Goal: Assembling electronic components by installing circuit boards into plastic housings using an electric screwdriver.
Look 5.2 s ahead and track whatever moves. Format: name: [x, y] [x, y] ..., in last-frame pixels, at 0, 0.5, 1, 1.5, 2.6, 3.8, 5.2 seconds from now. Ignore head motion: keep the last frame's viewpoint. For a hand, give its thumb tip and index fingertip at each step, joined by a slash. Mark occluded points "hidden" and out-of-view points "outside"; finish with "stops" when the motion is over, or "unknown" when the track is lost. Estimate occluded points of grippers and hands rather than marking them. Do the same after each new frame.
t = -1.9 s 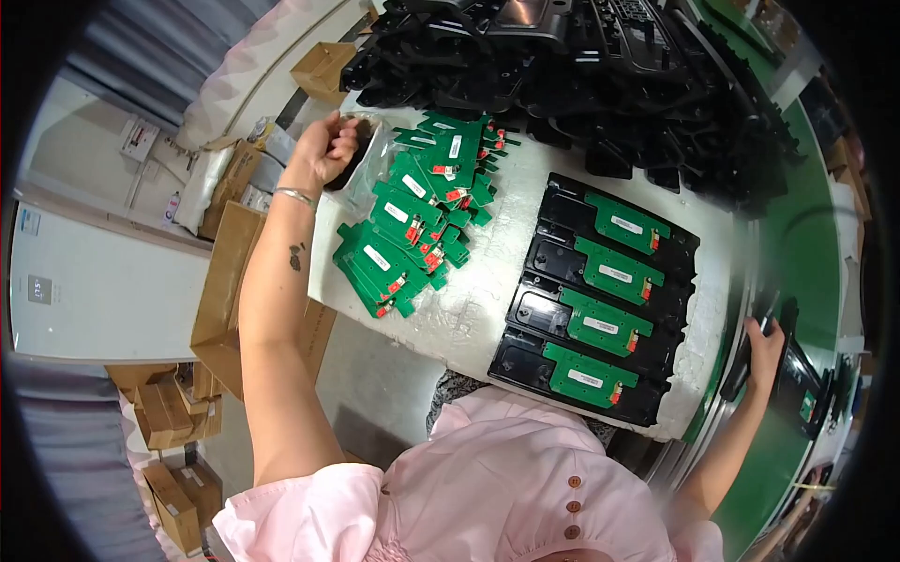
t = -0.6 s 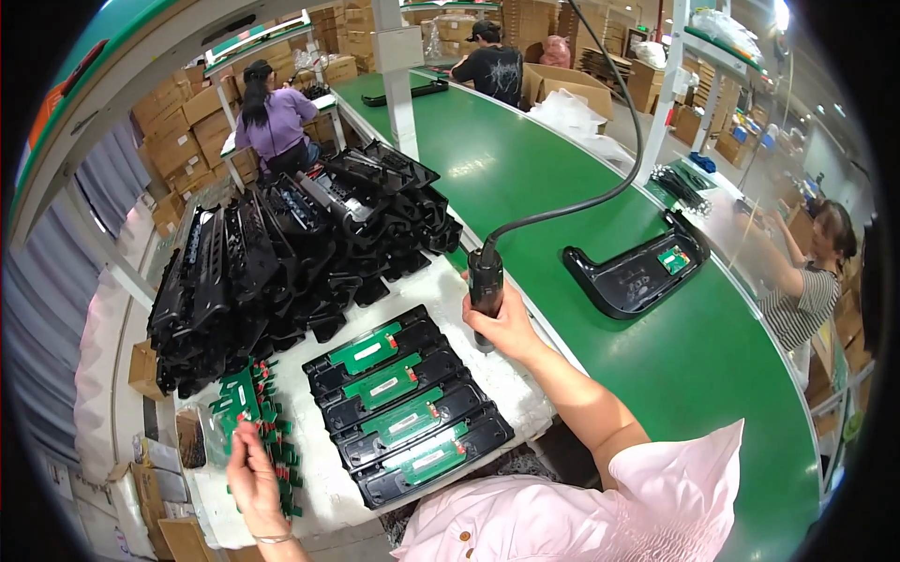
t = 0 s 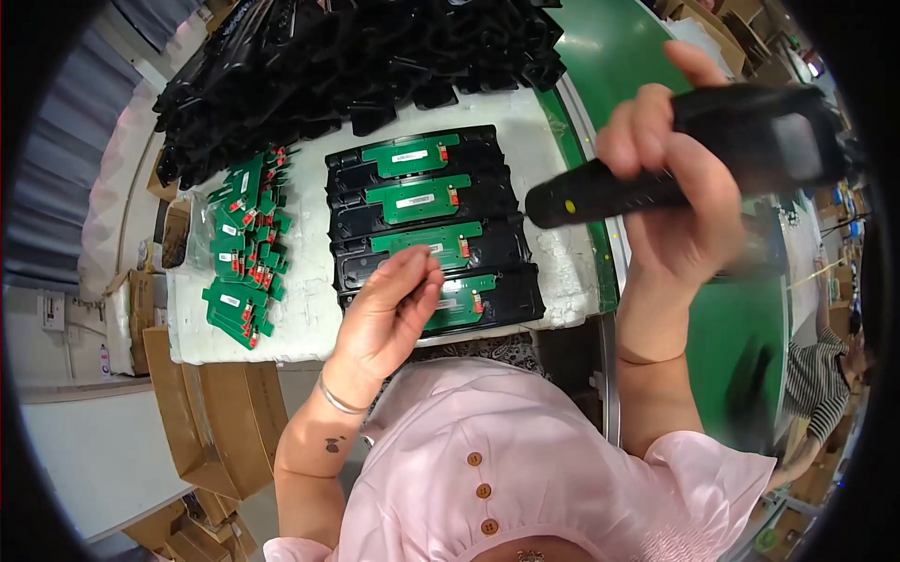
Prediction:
black electric screwdriver: [689, 157] [651, 154] [572, 288] [570, 279] [578, 267] [595, 330] [473, 229]
handful of small black screws: hidden hidden hidden [465, 364] [462, 333] [462, 341] [436, 328]
left hand: [405, 257]/[424, 246] [488, 198]/[507, 196] [478, 301]/[502, 300] [476, 331]/[506, 339] [470, 305]/[488, 314] [473, 313]/[488, 310] [459, 316]/[478, 316]
right hand: [685, 144]/[660, 33] [727, 177]/[737, 112] [589, 358]/[641, 305] [593, 304]/[612, 254] [573, 273]/[591, 221] [633, 402]/[682, 332] [452, 240]/[456, 201]

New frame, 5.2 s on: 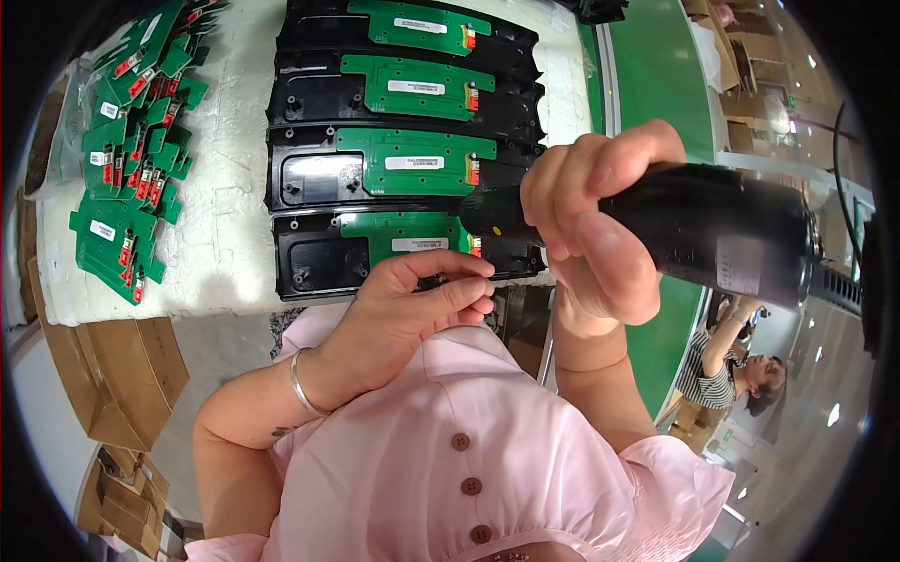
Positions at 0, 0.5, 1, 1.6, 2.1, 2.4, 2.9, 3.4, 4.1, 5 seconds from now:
black electric screwdriver: [647, 222] [686, 354] [669, 380] [616, 219] [598, 215] [670, 356] [631, 371] [487, 232] [770, 394] [683, 396]
handful of small black screws: [430, 282] hidden hidden [433, 318] [421, 290] [426, 299] [436, 317] hidden hidden hidden
left hand: [474, 275]/[490, 273] [459, 269]/[478, 255] [456, 272]/[482, 270] [444, 279]/[468, 284] [460, 281]/[478, 274] [435, 271]/[457, 269] [420, 270]/[469, 276] [443, 283]/[467, 284] [394, 265]/[407, 264] [419, 264]/[447, 257]
right hand: [598, 215]/[617, 156] [736, 438]/[784, 398] [699, 476]/[745, 431] [573, 207]/[578, 108] [493, 205]/[523, 125] [721, 450]/[784, 405] [642, 435]/[740, 381] [374, 229]/[374, 105] [731, 479]/[754, 420] [662, 422]/[691, 381]

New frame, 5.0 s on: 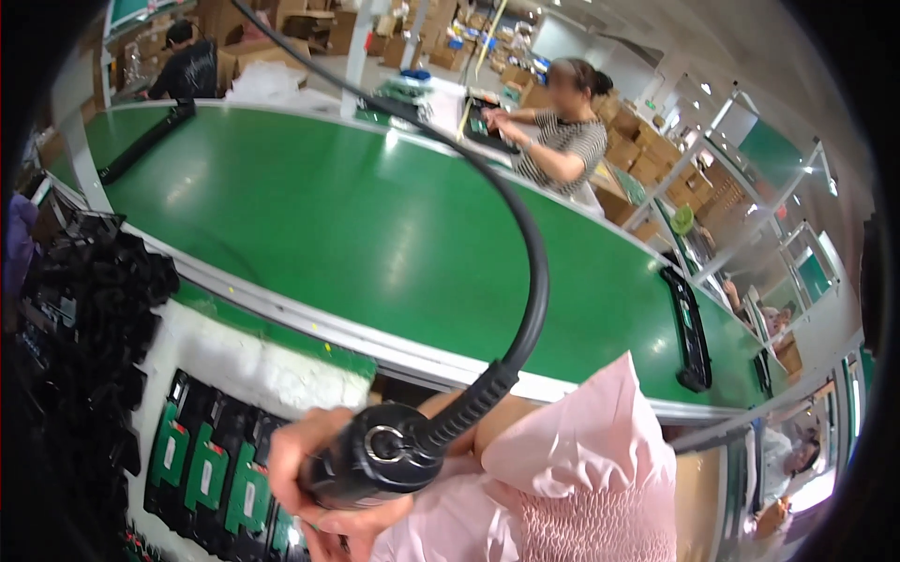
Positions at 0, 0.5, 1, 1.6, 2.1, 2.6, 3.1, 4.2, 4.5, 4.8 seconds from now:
black electric screwdriver: [363, 461] [299, 429] [238, 513] [228, 521] [302, 531] [315, 525] [249, 473] [319, 506] [287, 497] [283, 485]
handful of small black screws: hidden hidden hidden [325, 521] [329, 529] [336, 523] [343, 514] [347, 514] [348, 514] hidden
left hand: [300, 524]/[306, 501] [322, 497]/[330, 481] [324, 512]/[329, 494] [320, 506]/[317, 492] [302, 520]/[306, 509] [306, 513]/[316, 506] [319, 502]/[334, 486] [311, 503]/[321, 496] [316, 499]/[337, 473] [333, 499]/[345, 481]
right hand: [331, 529]/[303, 504] [290, 498]/[264, 476] [242, 518]/[201, 502] [241, 539]/[213, 524] [328, 559]/[286, 534] [354, 552]/[312, 536] [249, 476]/[207, 457] [360, 542]/[321, 510] [309, 504]/[262, 484] [292, 486]/[250, 469]

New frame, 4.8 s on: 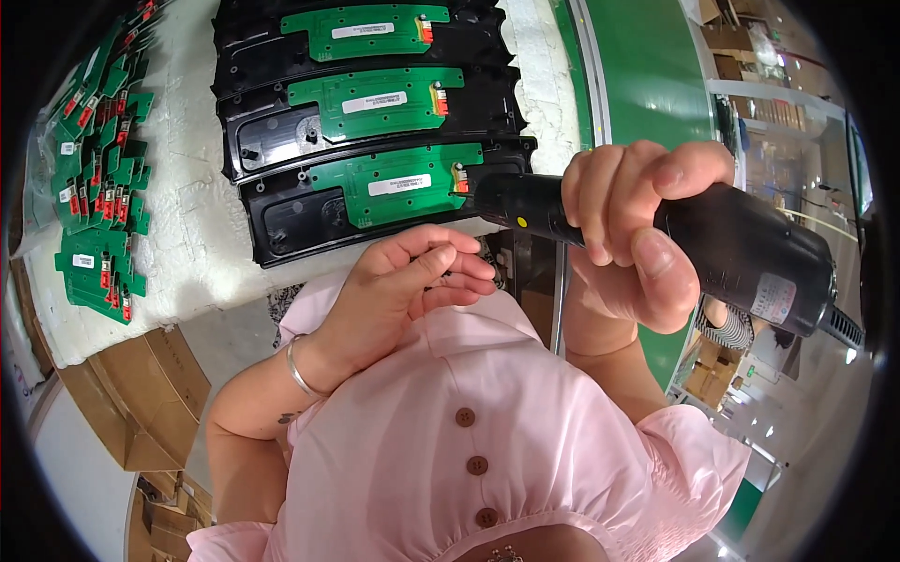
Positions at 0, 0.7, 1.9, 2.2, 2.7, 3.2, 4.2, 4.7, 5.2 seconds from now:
black electric screwdriver: [661, 232] [658, 249] [593, 258] [586, 256] [628, 349] [544, 286] [696, 305] [695, 240] [598, 36]
handful of small black screws: hidden hidden [400, 269] [403, 273] [410, 280] [406, 294] hidden hidden [416, 241]
left hand: [454, 245]/[479, 247] [445, 237]/[463, 228] [440, 259]/[455, 271] [422, 255]/[442, 256] [399, 228]/[418, 240] [393, 249]/[437, 252] [401, 214]/[415, 207] [403, 181]/[430, 189] [412, 187]/[463, 191]
right hand: [651, 243]/[676, 166] [656, 288]/[698, 226] [568, 291]/[607, 191] [555, 293]/[594, 193] [654, 485]/[735, 424] [579, 334]/[625, 220] [766, 437]/[836, 373] [790, 365]/[837, 282] [580, 29]/outside

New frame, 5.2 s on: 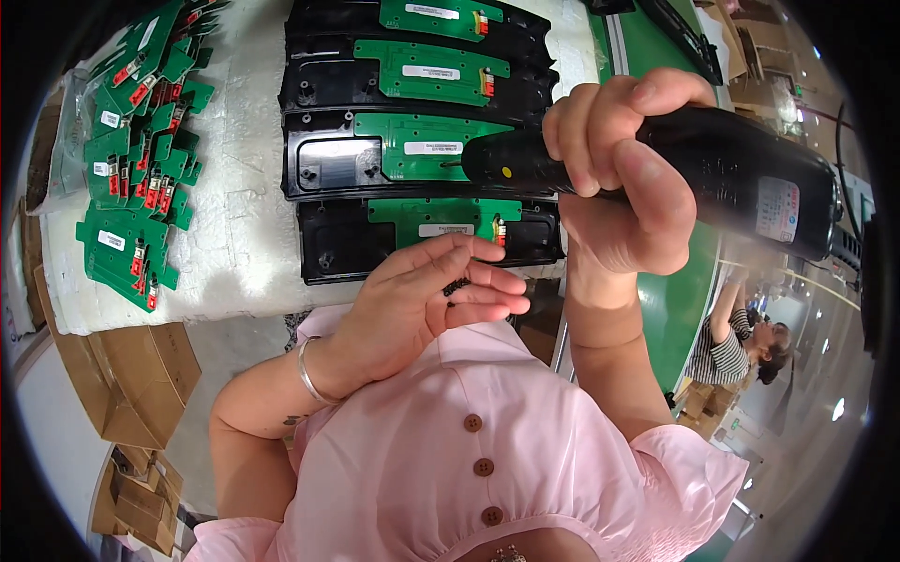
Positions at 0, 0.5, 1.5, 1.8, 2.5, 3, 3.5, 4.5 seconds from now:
black electric screwdriver: [654, 169] [669, 157] [690, 122] [677, 105] [752, 264] [751, 179] [686, 89] [745, 285]
handful of small black screws: [456, 287] [460, 273] [470, 245] [471, 242] [473, 235] [474, 230] [448, 227] hidden
left hand: [460, 239]/[501, 246] [482, 239]/[500, 234] [476, 190]/[514, 203] [476, 195]/[489, 231] [479, 177]/[498, 172] [484, 171]/[530, 187] [481, 218]/[502, 226] [497, 188]/[529, 205]
right hand: [641, 157]/[643, 75] [611, 164]/[644, 100] [664, 113]/[667, 49] [627, 100]/[635, 44] [801, 344]/[832, 301] [751, 216]/[792, 173] [627, 68]/[629, 21] [777, 379]/[814, 322]

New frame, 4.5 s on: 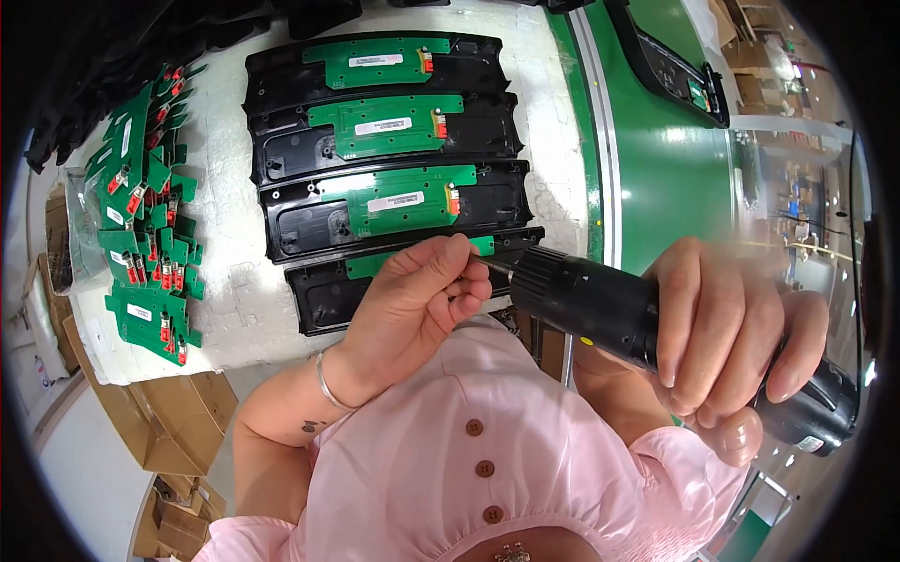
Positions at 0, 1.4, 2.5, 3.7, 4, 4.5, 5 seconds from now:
black electric screwdriver: [682, 334] [774, 373] [675, 275] [631, 239] [722, 508] [770, 524] [786, 496]
left hand: [444, 244]/[478, 253] [438, 256]/[439, 246] [427, 283]/[453, 274] [441, 284]/[458, 275] [423, 289]/[435, 279] [434, 288]/[446, 280] [414, 286]/[424, 276]
right hand: [712, 440]/[773, 374] [734, 403]/[770, 367] [609, 256]/[644, 217] [516, 233]/[557, 189] unknown

